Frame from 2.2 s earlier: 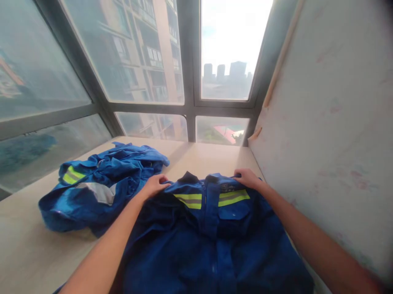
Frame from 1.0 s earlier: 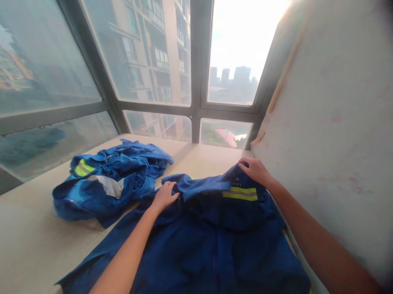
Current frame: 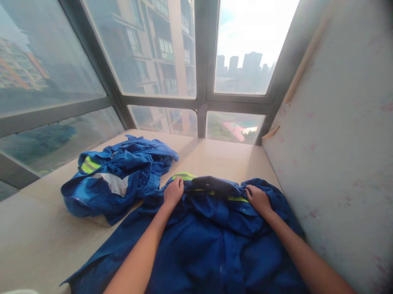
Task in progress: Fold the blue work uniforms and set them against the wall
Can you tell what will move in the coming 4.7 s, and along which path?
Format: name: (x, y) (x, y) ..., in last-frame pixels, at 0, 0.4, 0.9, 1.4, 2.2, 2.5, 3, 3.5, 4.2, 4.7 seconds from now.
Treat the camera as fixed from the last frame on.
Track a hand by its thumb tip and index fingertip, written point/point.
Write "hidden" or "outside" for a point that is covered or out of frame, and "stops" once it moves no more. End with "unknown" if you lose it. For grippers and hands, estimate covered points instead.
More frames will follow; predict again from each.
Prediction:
blue collared work jacket with yellow stripes: (215, 241) (221, 241) (234, 198) (223, 173) (218, 194) stops
left hand: (182, 182)/(183, 182) (175, 181)/(176, 182) (164, 121)/(173, 122) (203, 121)/(201, 117) (207, 170)/(208, 163) (212, 190)/(213, 180) (212, 190)/(214, 181) (212, 187)/(214, 178) (196, 236)/(199, 220) (190, 243)/(194, 226)
right hand: (246, 189)/(244, 189) (266, 182)/(259, 180) (302, 128)/(291, 114) (249, 120)/(251, 115) (212, 160)/(208, 158) (217, 169)/(213, 163) (209, 157)/(209, 152) (215, 176)/(212, 172) (214, 197)/(214, 187) (212, 253)/(209, 232)

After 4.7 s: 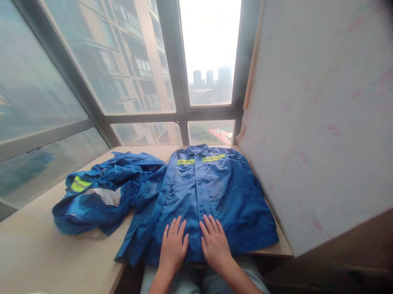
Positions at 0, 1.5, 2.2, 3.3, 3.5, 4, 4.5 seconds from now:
blue collared work jacket with yellow stripes: (201, 198) (201, 198) (201, 198) (202, 189) (202, 187) (204, 190) (201, 185)
crumpled blue work trousers with white pocket lining: (111, 189) (114, 189) (102, 184) stops
left hand: (185, 236)/(187, 222) (154, 195)/(155, 188) (134, 181)/(135, 177) unknown
right hand: (204, 239)/(200, 223) (206, 217)/(203, 206) (210, 222)/(205, 208) (203, 219)/(200, 208) (203, 220)/(200, 208) (262, 226)/(259, 208) (270, 205)/(263, 194)

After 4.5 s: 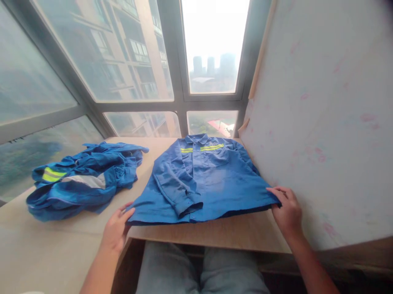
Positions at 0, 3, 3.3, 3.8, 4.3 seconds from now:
left hand: (137, 210)/(135, 204) (198, 215)/(205, 210) (158, 201)/(157, 197) (157, 167)/(160, 170) (156, 159)/(156, 156)
right hand: (273, 203)/(266, 191) (186, 166)/(186, 174) (199, 186)/(200, 187) (185, 195)/(187, 197) (162, 223)/(159, 216)

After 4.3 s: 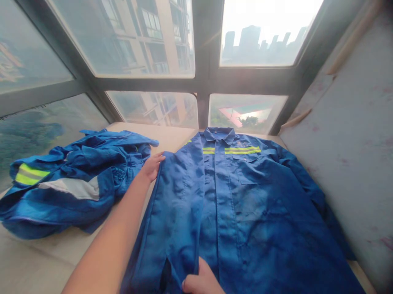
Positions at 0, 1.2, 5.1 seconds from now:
blue collared work jacket with yellow stripes: (222, 204) (229, 211) (219, 211)
left hand: (167, 158)/(167, 153) (133, 279)/(131, 259) (255, 271)/(249, 273)
right hand: (178, 289)/(172, 262) outside/(184, 271) unknown

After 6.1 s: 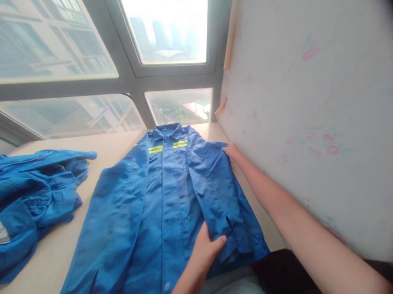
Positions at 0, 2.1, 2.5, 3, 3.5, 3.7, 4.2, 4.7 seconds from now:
right hand: (223, 149)/(221, 146) (202, 157)/(202, 150) (229, 181)/(226, 172) (254, 219)/(248, 208) (260, 219)/(251, 213) (248, 211)/(235, 201) (218, 211)/(213, 199) (222, 195)/(215, 191)

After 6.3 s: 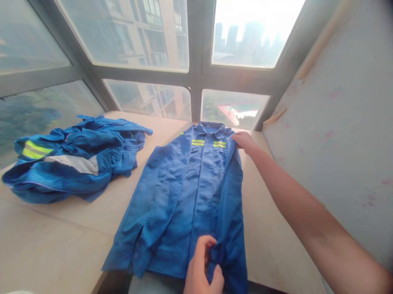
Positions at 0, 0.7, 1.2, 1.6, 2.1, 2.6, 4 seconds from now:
blue collared work jacket with yellow stripes: (196, 196) (196, 200) (198, 198) (199, 199) (200, 200) (217, 200) (232, 202)
left hand: (216, 268)/(216, 244) (206, 258)/(205, 232) (205, 265)/(212, 239) (201, 267)/(209, 251) (122, 245)/(114, 239) (164, 263)/(160, 259) unknown

